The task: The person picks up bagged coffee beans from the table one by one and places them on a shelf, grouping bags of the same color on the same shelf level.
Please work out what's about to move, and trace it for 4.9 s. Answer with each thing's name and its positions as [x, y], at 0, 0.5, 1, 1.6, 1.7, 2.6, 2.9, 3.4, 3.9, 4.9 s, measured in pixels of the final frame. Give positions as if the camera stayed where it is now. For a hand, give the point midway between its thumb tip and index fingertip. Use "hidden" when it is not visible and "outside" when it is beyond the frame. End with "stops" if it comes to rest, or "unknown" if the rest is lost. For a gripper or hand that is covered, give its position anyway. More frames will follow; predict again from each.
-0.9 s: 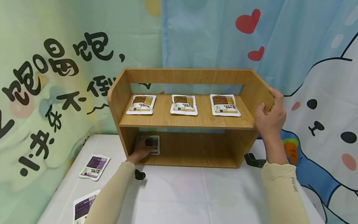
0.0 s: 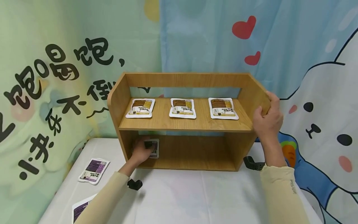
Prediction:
purple and white coffee bag: [93, 170] [93, 170] [93, 170] [93, 170] [93, 170] [93, 171] [95, 168] [104, 172] [127, 180] [172, 164]
left hand: [166, 140] [156, 156] [109, 155] [107, 159] [108, 161] [113, 164] [116, 162] [125, 165] [146, 173] [188, 159]

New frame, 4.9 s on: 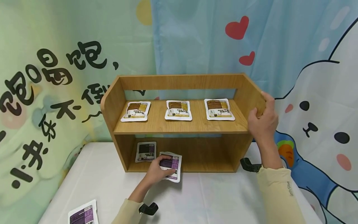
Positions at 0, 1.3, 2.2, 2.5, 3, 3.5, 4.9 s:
purple and white coffee bag: [169, 166] [180, 150] [178, 150] stops
left hand: [186, 161] [194, 144] [192, 145] [192, 146] [191, 146] [189, 144] [117, 185]

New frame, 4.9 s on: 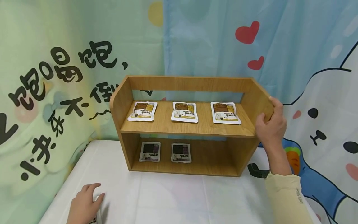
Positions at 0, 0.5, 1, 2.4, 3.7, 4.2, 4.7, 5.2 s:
purple and white coffee bag: [95, 218] hidden hidden [178, 180] [210, 151] [213, 151] [214, 154] [216, 156]

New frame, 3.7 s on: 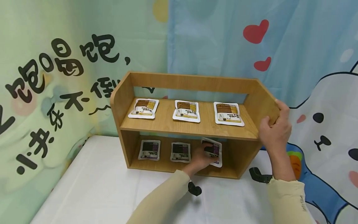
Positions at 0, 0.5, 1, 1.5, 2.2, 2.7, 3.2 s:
left hand: [225, 149] [227, 150] [228, 151] [228, 155] [227, 155] [226, 152] [219, 160]

